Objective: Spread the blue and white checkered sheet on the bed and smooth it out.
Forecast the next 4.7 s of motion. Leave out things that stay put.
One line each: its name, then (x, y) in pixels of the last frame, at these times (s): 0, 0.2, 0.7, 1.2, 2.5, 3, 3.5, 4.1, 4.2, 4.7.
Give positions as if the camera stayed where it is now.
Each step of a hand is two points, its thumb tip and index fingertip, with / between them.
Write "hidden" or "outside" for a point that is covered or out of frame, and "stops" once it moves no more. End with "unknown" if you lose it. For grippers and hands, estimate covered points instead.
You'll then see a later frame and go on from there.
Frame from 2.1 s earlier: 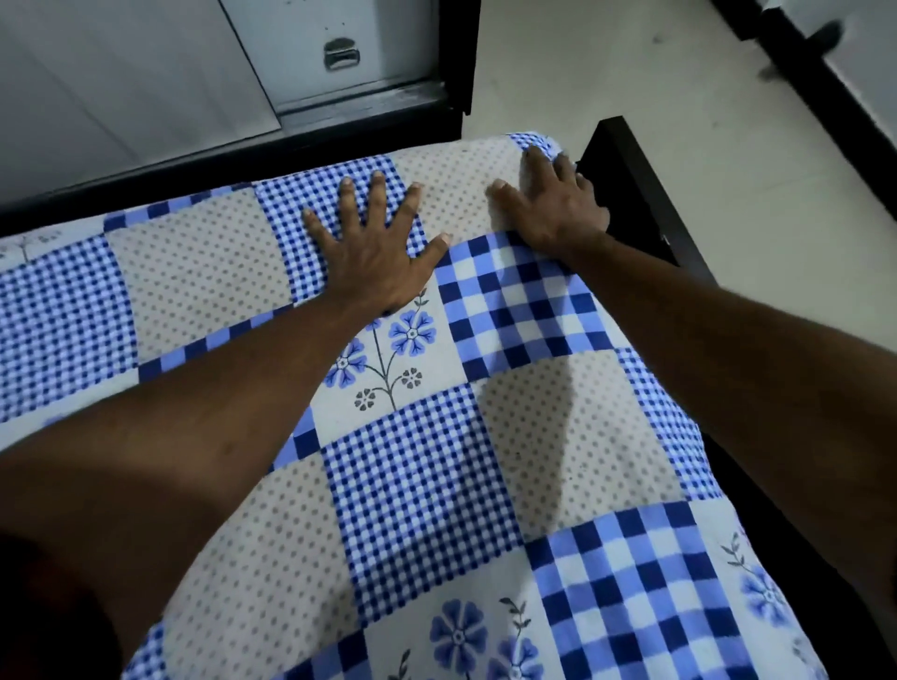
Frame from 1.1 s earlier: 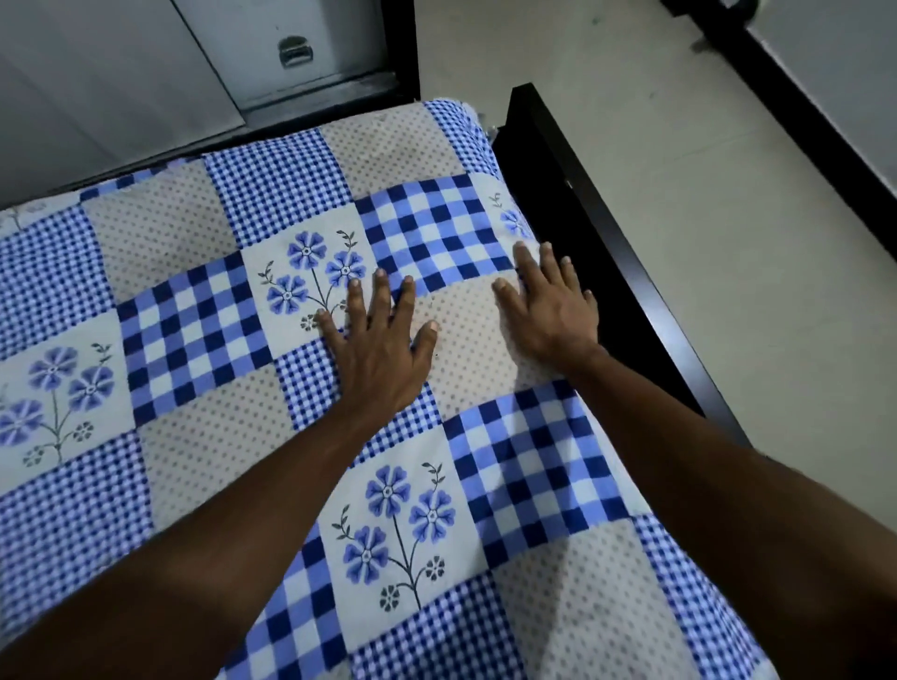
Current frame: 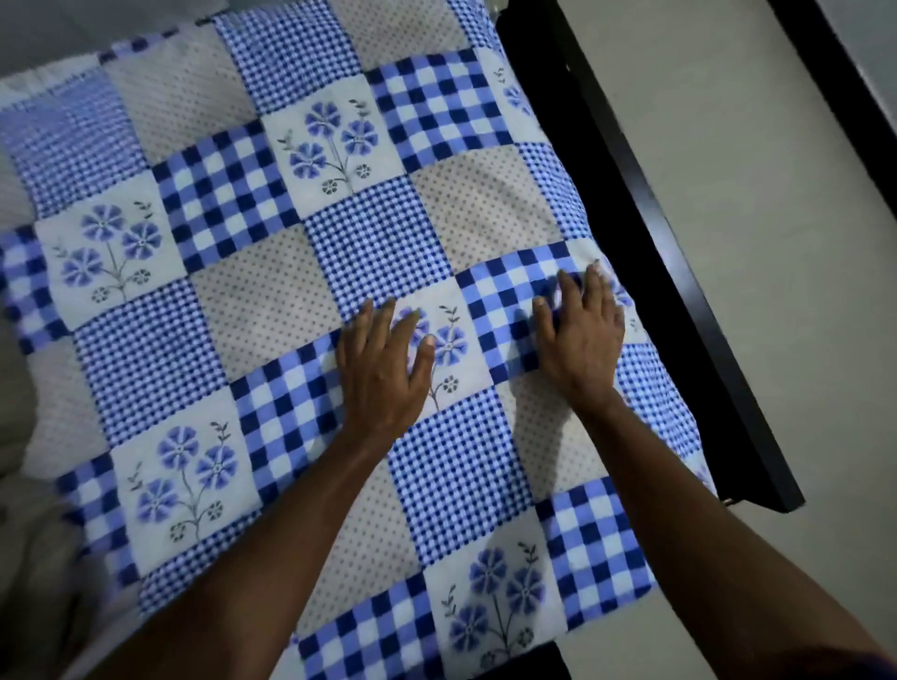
stack of two khaki pillows: (21, 547) (21, 547) (21, 547) outside (353, 315) (455, 363) (483, 317) (453, 314) stops
blue and white checkered sheet: (322, 322) outside outside outside outside outside outside outside outside outside
left hand: (426, 338)/(413, 318) (266, 354)/(268, 347) outside outside (38, 435)/(118, 386) (273, 452)/(305, 431) (295, 498)/(309, 472) (184, 550)/(158, 507) (162, 570)/(131, 527) outside
right hand: (542, 300)/(562, 278) (399, 324)/(413, 305) outside outside unknown

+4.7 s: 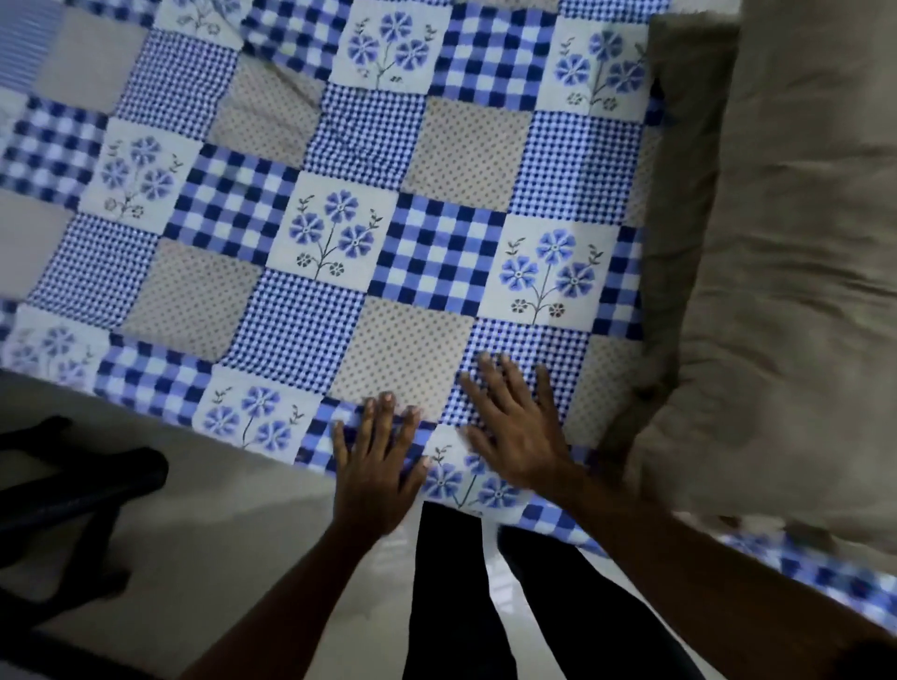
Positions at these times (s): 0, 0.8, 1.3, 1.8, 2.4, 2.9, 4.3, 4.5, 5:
blue and white checkered sheet: (336, 210) (298, 245) (303, 224) (319, 148) (316, 109) (364, 94) (449, 100) (455, 97) (465, 99)
left hand: (425, 459)/(409, 410) (391, 418)/(385, 375) (379, 396)/(362, 361) (324, 128)/(300, 97) (340, 86)/(319, 56) (380, 21)/(355, 0) outside outside (592, 3)/outside
right hand: (466, 423)/(469, 371) (403, 526)/(383, 491) (404, 303)/(401, 267) (332, 113)/(340, 95) (376, 6)/outside outside outside outside outside

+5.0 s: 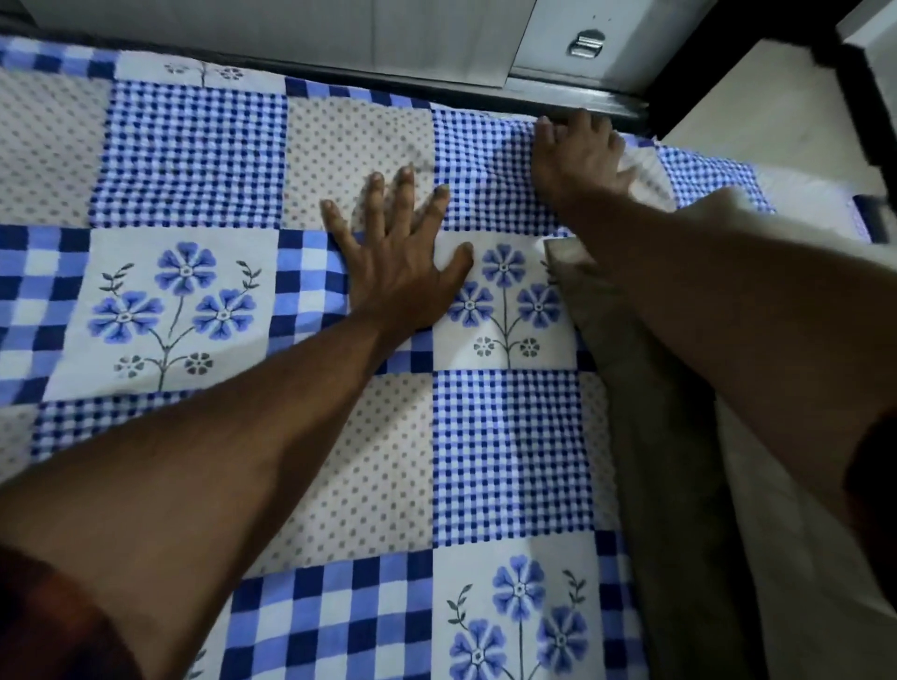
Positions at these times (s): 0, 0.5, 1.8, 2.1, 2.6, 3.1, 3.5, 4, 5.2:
blue and white checkered sheet: (315, 393) (320, 380) (189, 507) (208, 569) outside outside outside outside outside
left hand: (466, 245)/(438, 191) (466, 244)/(439, 189) (431, 553)/(410, 463) outside/(470, 629) outside outside outside outside outside
right hand: (543, 125)/(564, 128) (551, 146)/(552, 140) (512, 409)/(546, 367) (500, 609)/(526, 537) outside outside outside outside outside

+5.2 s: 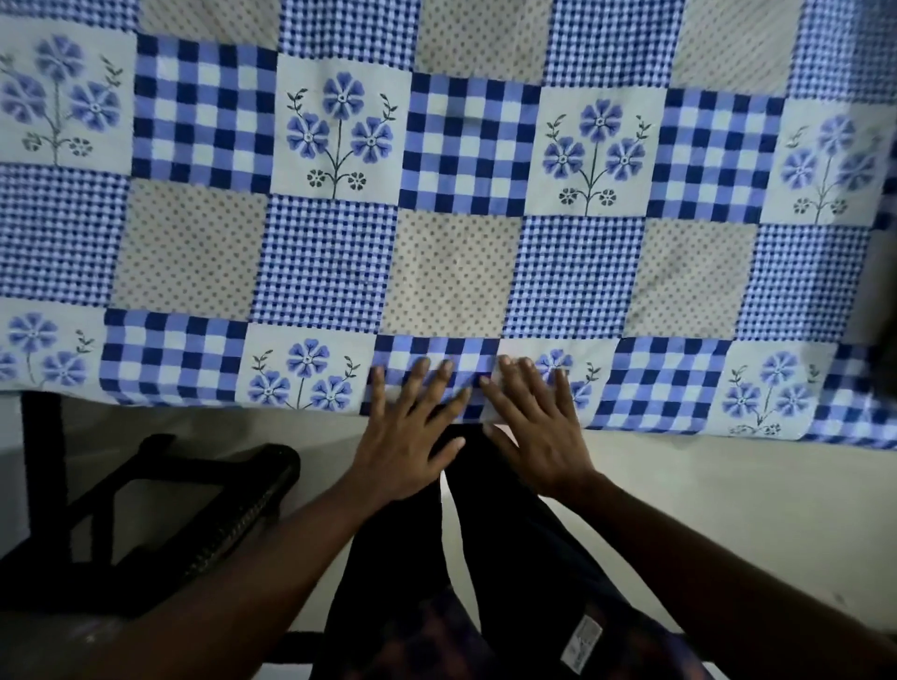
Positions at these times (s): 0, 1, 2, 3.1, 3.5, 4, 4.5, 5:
blue and white checkered sheet: (448, 203) (356, 181) (88, 178) (24, 112) (36, 78) (65, 16) outside outside
left hand: (463, 436)/(465, 383) (312, 221)/(287, 173) outside outside outside outside outside outside
right hand: (491, 422)/(491, 374) (295, 332)/(290, 305) outside outside outside outside outside outside

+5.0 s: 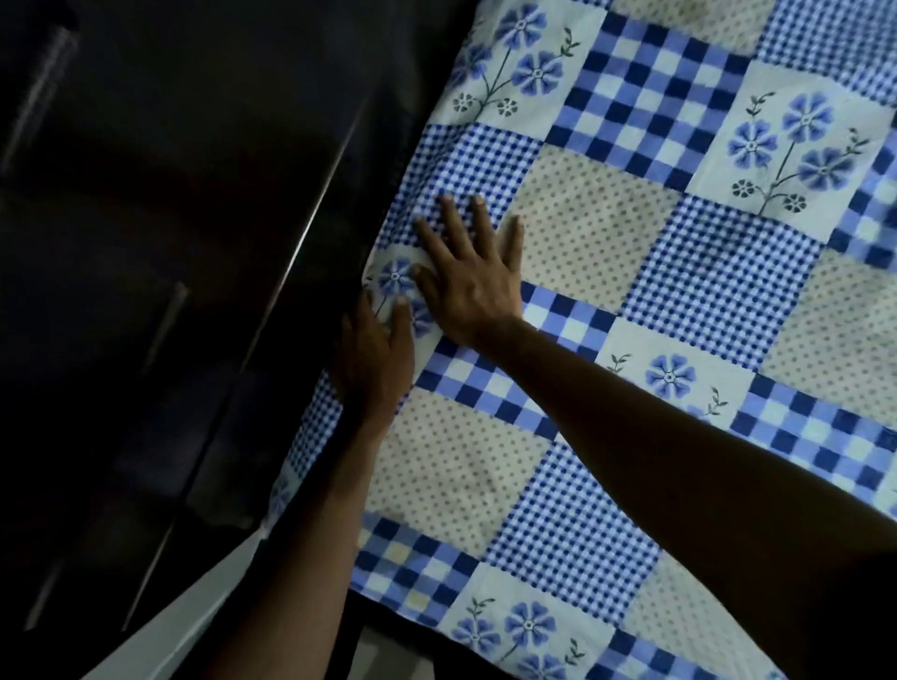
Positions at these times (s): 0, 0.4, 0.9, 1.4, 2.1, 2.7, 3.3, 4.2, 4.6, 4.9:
blue and white checkered sheet: (631, 329) (668, 314) (707, 241) (713, 226) (687, 201) (680, 177) (691, 187) (692, 205) (712, 223) (728, 249)
left hand: (402, 300)/(363, 287) (428, 279)/(384, 253) (581, 89)/(562, 67) outside outside outside outside outside (591, 3)/outside (602, 81)/(578, 22)
right hand: (416, 265)/(424, 218) (494, 184)/(502, 147) (547, 83)/(580, 28) outside outside outside outside outside (648, 66)/(685, 16) (650, 97)/(674, 49)

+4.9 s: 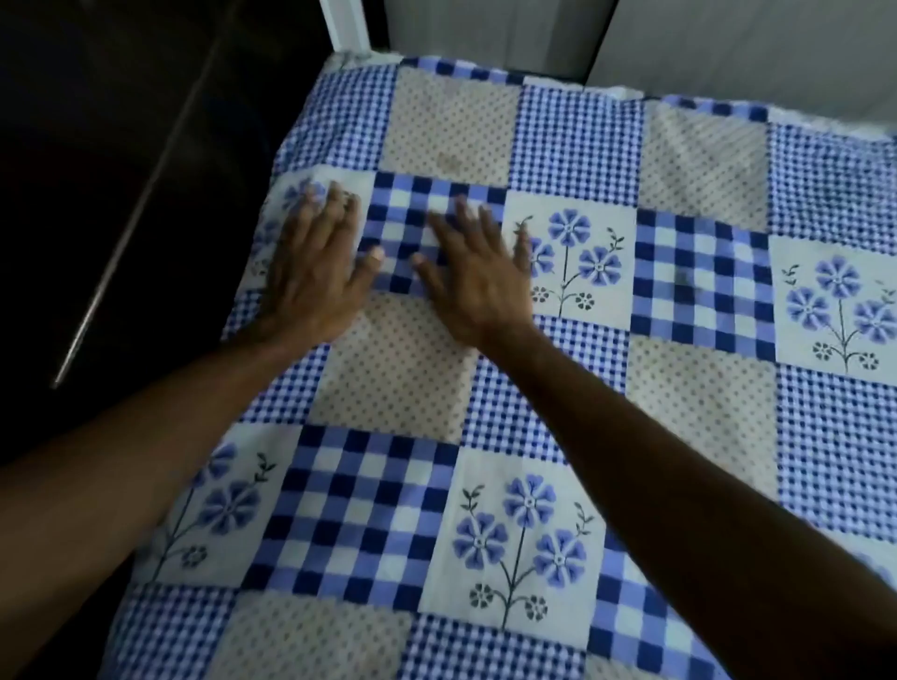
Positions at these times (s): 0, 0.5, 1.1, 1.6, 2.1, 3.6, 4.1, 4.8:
blue and white checkered sheet: (540, 372) (541, 485) (464, 623) outside outside outside outside outside
left hand: (375, 250)/(348, 203) (330, 489)/(297, 431) outside/(219, 641) outside outside outside outside outside
right hand: (418, 258)/(435, 213) (410, 466)/(432, 401) (371, 639)/(379, 552) outside outside outside outside outside

